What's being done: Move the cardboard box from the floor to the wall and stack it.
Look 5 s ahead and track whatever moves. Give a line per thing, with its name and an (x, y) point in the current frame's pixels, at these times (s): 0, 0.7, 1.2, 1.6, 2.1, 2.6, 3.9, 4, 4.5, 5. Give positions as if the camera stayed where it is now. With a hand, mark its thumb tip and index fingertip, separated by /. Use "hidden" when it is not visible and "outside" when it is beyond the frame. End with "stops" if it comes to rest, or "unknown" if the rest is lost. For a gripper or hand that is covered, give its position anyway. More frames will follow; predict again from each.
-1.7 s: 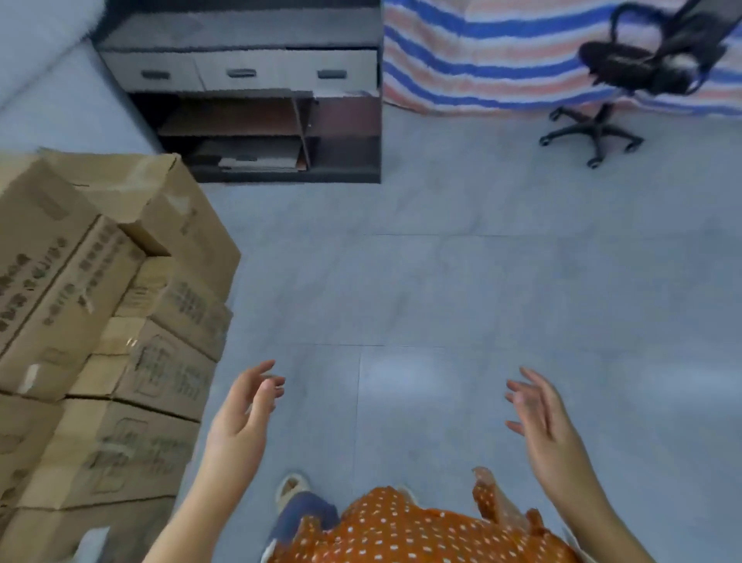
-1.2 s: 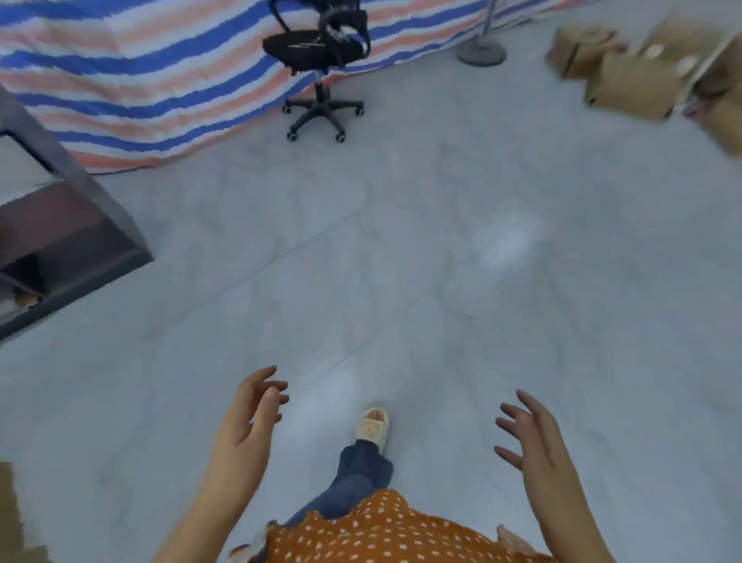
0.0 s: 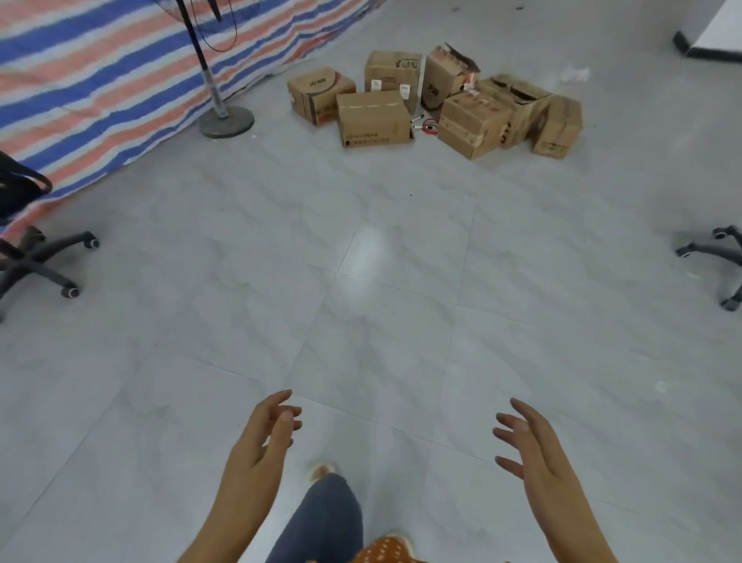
plain brown taped cardboard box: (374, 118) (374, 118) (374, 118) (374, 118) (374, 118) (374, 118) (371, 119) (371, 120) (371, 91) (364, 35)
left hand: (284, 413)/(298, 396) (325, 151)/(329, 154) (380, 82)/(381, 86) (373, 61)/(373, 67) (356, 10)/(357, 16) (360, 2)/(359, 7) (343, 121)/(340, 128) (342, 121)/(341, 128) (335, 82)/(336, 82) (326, 22)/(328, 27)
right hand: (518, 421)/(507, 398) (467, 166)/(464, 171) (494, 81)/(487, 91) (468, 50)/(462, 60) (441, 4)/(439, 18) outside/(434, 3) (404, 115)/(407, 122) (405, 117)/(407, 124) (405, 80)/(405, 85) (403, 17)/(403, 23)

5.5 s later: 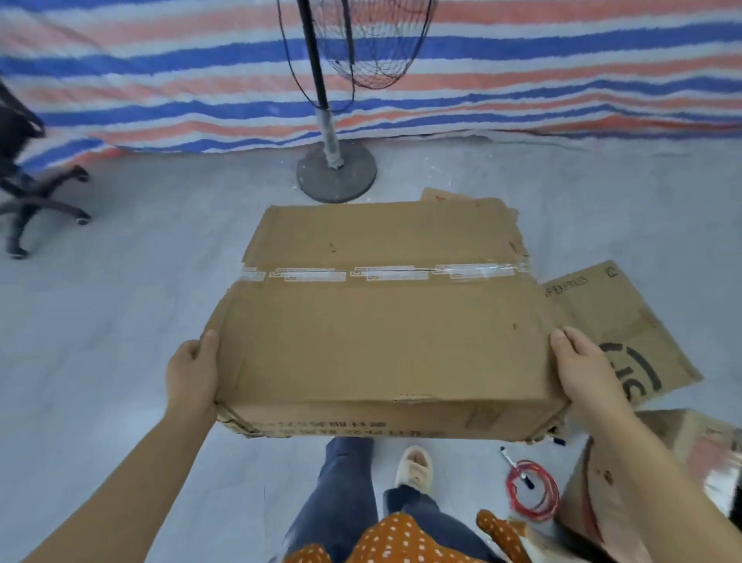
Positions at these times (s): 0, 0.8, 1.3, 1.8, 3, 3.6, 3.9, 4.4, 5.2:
plain brown taped cardboard box: (388, 316) outside outside outside outside outside outside outside outside
left hand: (209, 331)/(217, 358) outside outside outside unknown
right hand: (556, 329)/(545, 327) (153, 439)/(161, 455) outside outside outside outside outside outside unknown

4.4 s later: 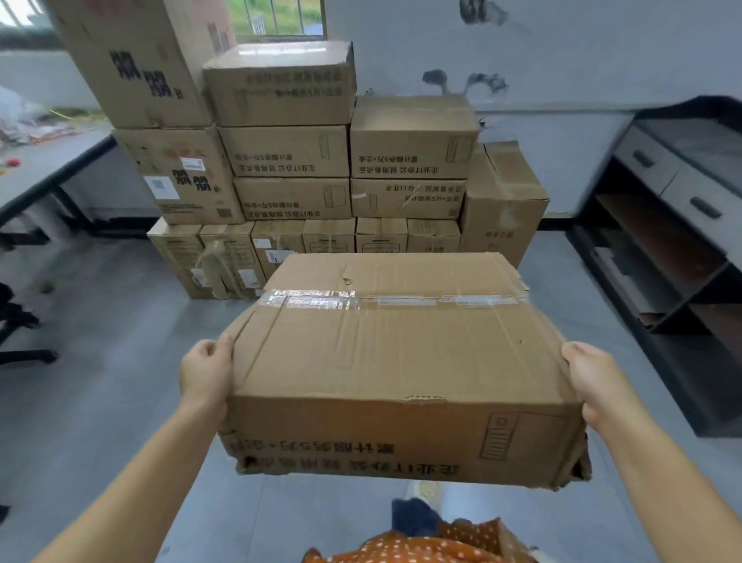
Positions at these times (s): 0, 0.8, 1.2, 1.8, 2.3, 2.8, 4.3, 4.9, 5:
plain brown taped cardboard box: (403, 364) (451, 152) (457, 97) (413, 124) (412, 130) (434, 121) (434, 121) hidden hidden
left hand: (225, 331)/(232, 353) (333, 99)/(339, 112) (353, 25)/(356, 35) (355, 51)/(345, 58) (352, 57)/(347, 62) (358, 36)/(352, 34) (489, 190)/(500, 183) (662, 301)/(685, 303) (700, 325)/(724, 328)
right hand: (566, 350)/(556, 367) (549, 68)/(552, 82) (538, 15)/(541, 27) (491, 64)/(488, 75) (491, 70)/(487, 74) (482, 31)/(487, 27) (574, 279)/(581, 269) (732, 469)/outside outside

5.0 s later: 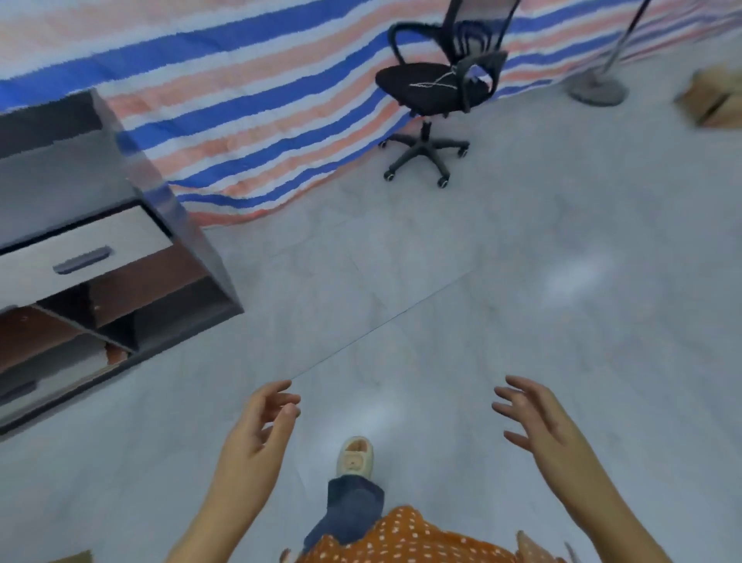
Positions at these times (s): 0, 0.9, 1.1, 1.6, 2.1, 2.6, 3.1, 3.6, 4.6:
left hand: (289, 407)/(295, 388) (552, 225)/(568, 216) (662, 212)/(684, 201) outside outside outside outside outside outside
right hand: (516, 395)/(503, 380) (741, 348)/(728, 337) outside outside outside outside outside outside outside

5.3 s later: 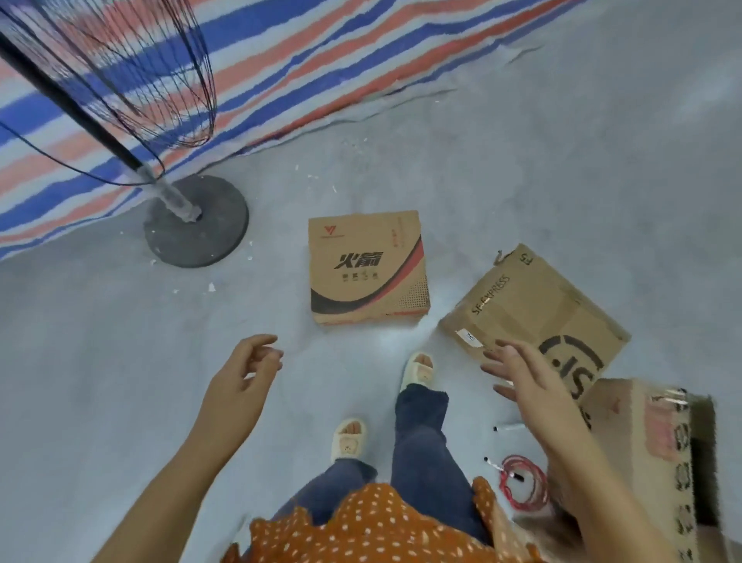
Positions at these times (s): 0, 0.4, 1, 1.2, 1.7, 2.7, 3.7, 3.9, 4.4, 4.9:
cardboard box with red and black swoosh print: (368, 266) (368, 266) (371, 272) (370, 268) (360, 284) outside outside outside outside hidden
left hand: (274, 349)/(279, 337) (306, 300)/(307, 295) (310, 306)/(310, 310) (310, 300)/(308, 304) (280, 286)/(285, 291) outside unknown
right hand: (506, 348)/(488, 339) (470, 259)/(460, 258) (423, 288)/(420, 289) (423, 285)/(416, 284) (426, 249)/(420, 249) (242, 398)/(220, 416) outside outside unknown

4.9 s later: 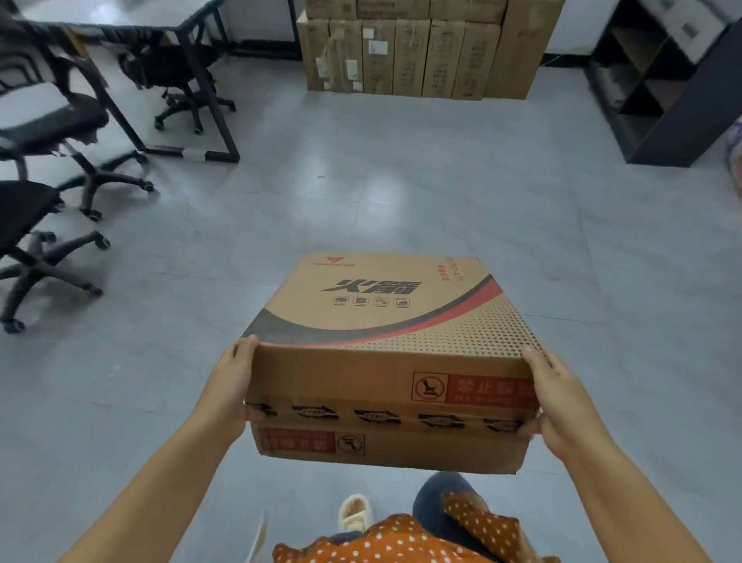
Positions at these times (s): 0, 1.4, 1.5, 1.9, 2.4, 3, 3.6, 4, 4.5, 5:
cardboard box with red and black swoosh print: (392, 358) (389, 58) (391, 46) (397, 8) outside outside outside outside outside outside
left hand: (250, 333)/(261, 340) (320, 48)/(326, 53) (324, 37)/(329, 41) outside/(342, 3) outside outside outside outside outside outside
right hand: (527, 341)/(515, 338) (459, 44)/(453, 47) (458, 34)/(451, 37) outside outside outside outside outside outside outside

